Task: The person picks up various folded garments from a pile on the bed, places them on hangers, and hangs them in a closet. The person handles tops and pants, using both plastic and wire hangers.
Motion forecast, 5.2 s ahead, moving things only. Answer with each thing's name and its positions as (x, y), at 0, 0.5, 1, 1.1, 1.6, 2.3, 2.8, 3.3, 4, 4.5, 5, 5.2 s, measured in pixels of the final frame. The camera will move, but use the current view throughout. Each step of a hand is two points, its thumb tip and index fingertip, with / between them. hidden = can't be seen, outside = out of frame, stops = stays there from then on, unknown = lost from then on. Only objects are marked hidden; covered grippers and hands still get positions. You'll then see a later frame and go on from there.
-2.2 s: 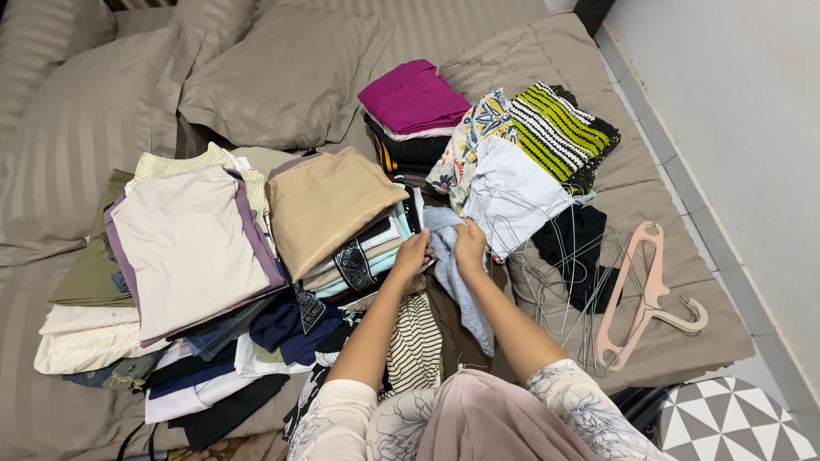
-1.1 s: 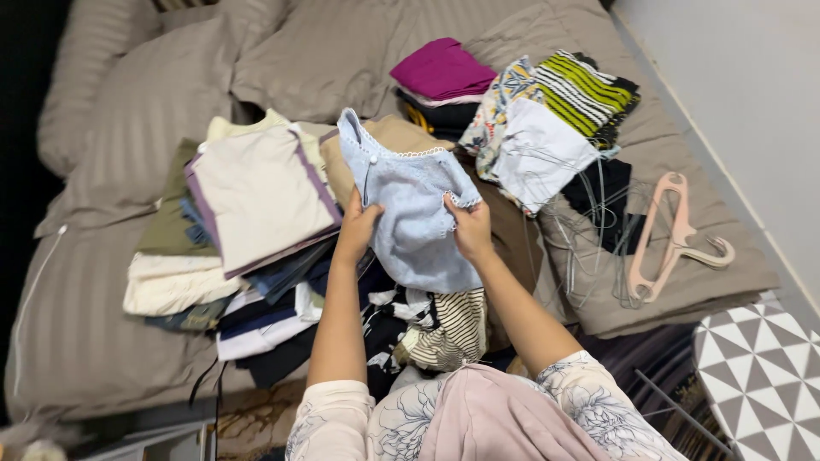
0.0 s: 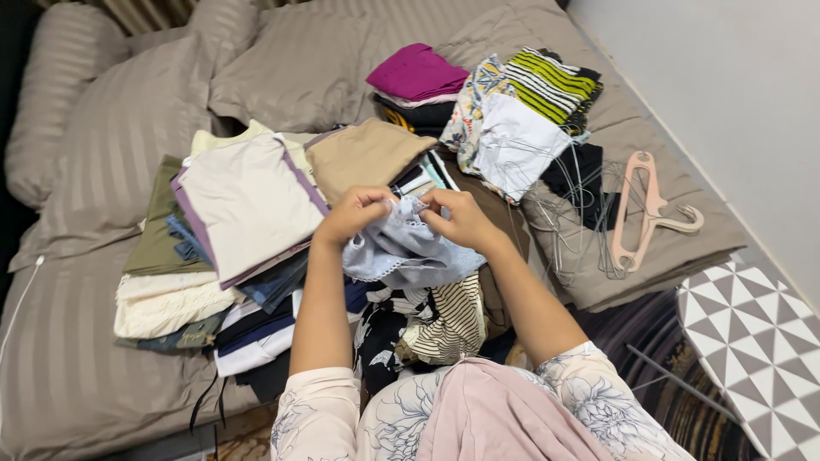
light blue sleeveless top: (407, 248) (431, 236) (438, 243) (442, 239) (441, 241) (442, 242) (442, 243) (437, 235) (426, 248) (422, 244) stops
pale pink plastic hanger: (641, 213) (641, 213) (623, 213) (621, 211) (612, 214) (617, 223) (616, 183) (458, 168) (541, 154) (431, 194) (416, 192) (421, 195)
left hand: (389, 208)/(398, 209) (401, 185)/(402, 181) (462, 190)/(462, 191) (470, 185)/(469, 185) (479, 184)/(478, 182) (469, 185)/(469, 184) (471, 187)/(466, 183) (445, 169)/(449, 179) (412, 220)/(419, 204) (388, 214)/(396, 202) (355, 211)/(357, 211) (355, 212)/(365, 209)
right hand: (424, 215)/(422, 204) (490, 202)/(495, 196) (598, 237)/(611, 237) (610, 245)/(618, 242) (612, 238)/(617, 239) (618, 252)/(625, 253) (615, 228)/(612, 231) (500, 203)/(495, 209) (511, 130)/(506, 148) (458, 159)/(456, 165) (458, 169)/(460, 173) (460, 171)/(460, 175)

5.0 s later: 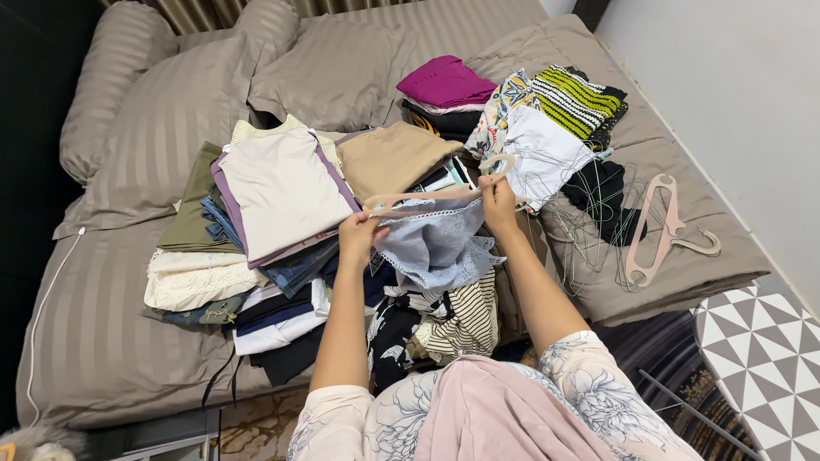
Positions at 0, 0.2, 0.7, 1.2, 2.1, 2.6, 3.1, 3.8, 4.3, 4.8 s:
light blue sleeveless top: (436, 246) (437, 247) (437, 249) (448, 264) (437, 269) (436, 270) (434, 271) (430, 270) (434, 270) (438, 264)
pale pink plastic hanger: (438, 199) (444, 202) (446, 206) (445, 233) (464, 259) (462, 260) (458, 258) (452, 260) (455, 260) (446, 254)
left hand: (377, 213)/(379, 213) (377, 213)/(386, 212) (394, 217)/(386, 207) (443, 258)/(442, 230) (430, 223)/(430, 216) (428, 223)/(431, 219) (426, 222)/(430, 220) (426, 219)/(429, 215) (424, 220)/(429, 217) (420, 227)/(413, 215)
right hand: (483, 179)/(484, 183) (485, 180)/(484, 185) (490, 180)/(489, 185) (471, 187)/(468, 183) (445, 218)/(441, 212) (440, 219)/(438, 215) (436, 215)/(436, 214) (437, 211)/(438, 210) (434, 217)/(435, 216) (457, 202)/(452, 200)

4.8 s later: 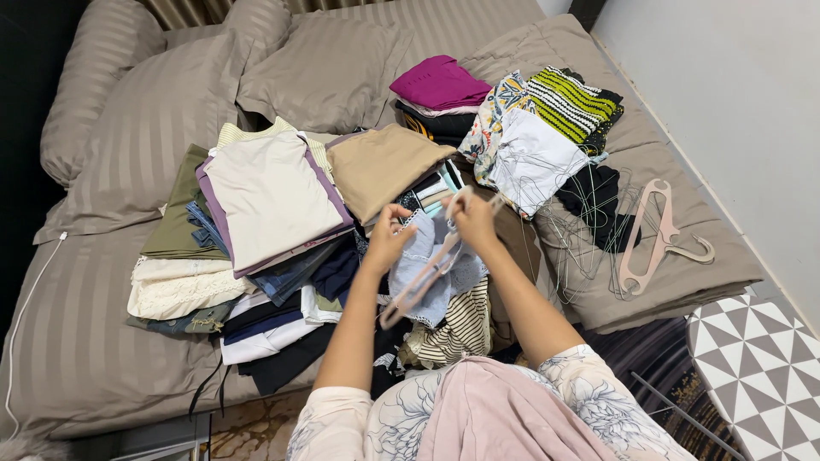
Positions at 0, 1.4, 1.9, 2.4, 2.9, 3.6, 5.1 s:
pale pink plastic hanger: (441, 259) (432, 241) (437, 256) (440, 255) (443, 255) (436, 256) (434, 261)
left hand: (414, 231)/(407, 218) (427, 243)/(433, 228) (427, 232)/(413, 226) (441, 245)/(435, 242) (444, 243)/(430, 244) (437, 240)/(430, 235) (430, 241)/(430, 236)
right hand: (452, 205)/(447, 203) (471, 184)/(454, 199) (437, 219)/(433, 210) (438, 222)/(438, 217) (436, 224)/(437, 224) (441, 232)/(436, 228) (446, 232)/(439, 232)

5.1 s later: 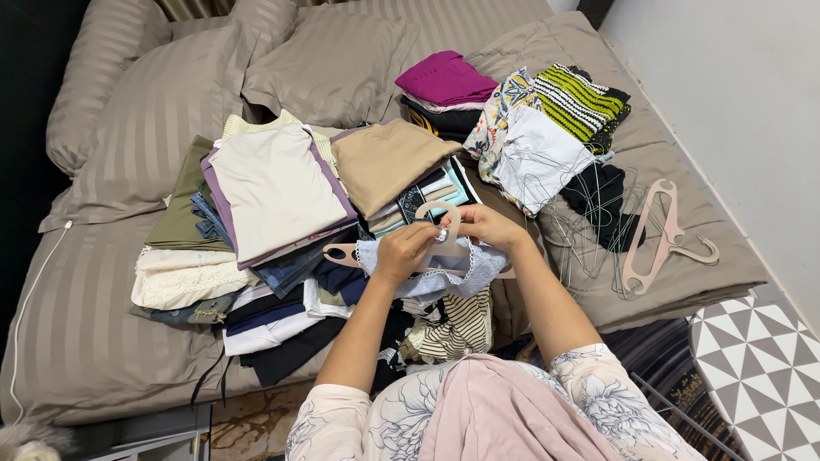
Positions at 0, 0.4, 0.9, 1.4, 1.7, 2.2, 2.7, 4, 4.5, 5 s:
light blue sleeveless top: (438, 278) (437, 278) (434, 281) (431, 280) (429, 280) (425, 275) (440, 256) outside outside outside
pale pink plastic hanger: (439, 256) (440, 258) (439, 256) (436, 254) (435, 254) (420, 250) (448, 223) (637, 425) outside outside
left hand: (436, 237)/(436, 231) (436, 232)/(435, 227) (431, 225)/(429, 220) (425, 220)/(426, 214) (426, 221)/(424, 220) (407, 213)/(402, 215) (393, 237)/(386, 213) (548, 378)/(541, 368) (587, 424)/(589, 408) (602, 449)/(612, 427)
right hand: (451, 228)/(444, 228) (444, 233)/(442, 227) (438, 223)/(434, 216) (442, 222)/(437, 216) (441, 220)/(436, 216) (460, 249)/(451, 228) (498, 234)/(493, 227) outside outside outside

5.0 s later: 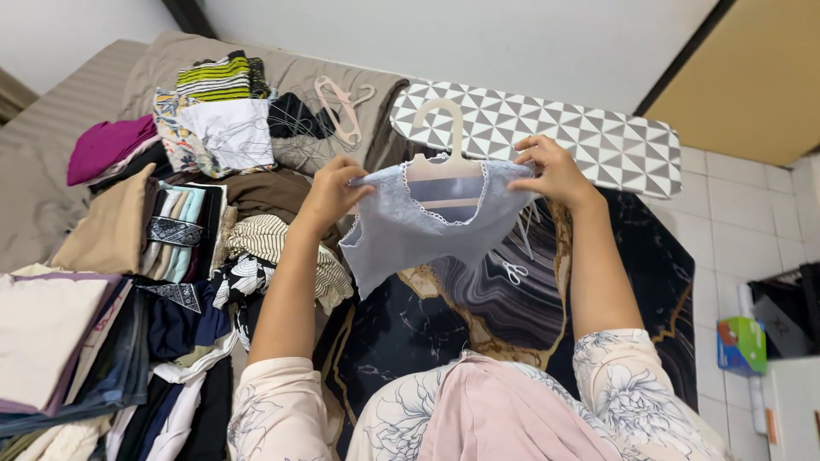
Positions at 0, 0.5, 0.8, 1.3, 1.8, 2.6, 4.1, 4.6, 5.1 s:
light blue sleeveless top: (433, 230) (467, 241) (505, 262) (634, 308) (783, 423) outside hidden hidden hidden
pale pink plastic hanger: (445, 173) (491, 183) (537, 199) (677, 257) outside outside hidden hidden hidden
left hand: (373, 188)/(365, 174) (406, 164)/(411, 156) (464, 187)/(461, 175) (608, 225)/(606, 210) (789, 316)/(781, 293) outside unknown
right hand: (511, 188)/(517, 167) (572, 188)/(573, 186) (618, 229)/(627, 217) (794, 336)/(798, 326) outside outside unknown

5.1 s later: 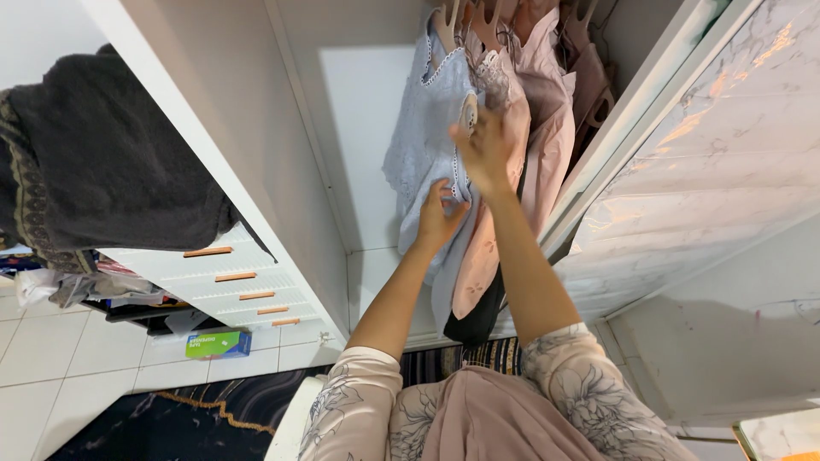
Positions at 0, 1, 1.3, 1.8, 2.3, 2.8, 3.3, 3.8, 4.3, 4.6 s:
light blue sleeveless top: (433, 134) (422, 161) (422, 166) (422, 166) hidden hidden hidden hidden hidden hidden
pale pink plastic hanger: (448, 45) (428, 75) (428, 75) hidden hidden hidden hidden hidden hidden hidden
left hand: (466, 207)/(448, 182) (353, 265)/(352, 253) (299, 310)/(295, 299) outside outside unknown
right hand: (453, 127)/(473, 109) (406, 244)/(445, 222) (358, 266)/(398, 238) (210, 388)/(238, 330) outside outside unknown

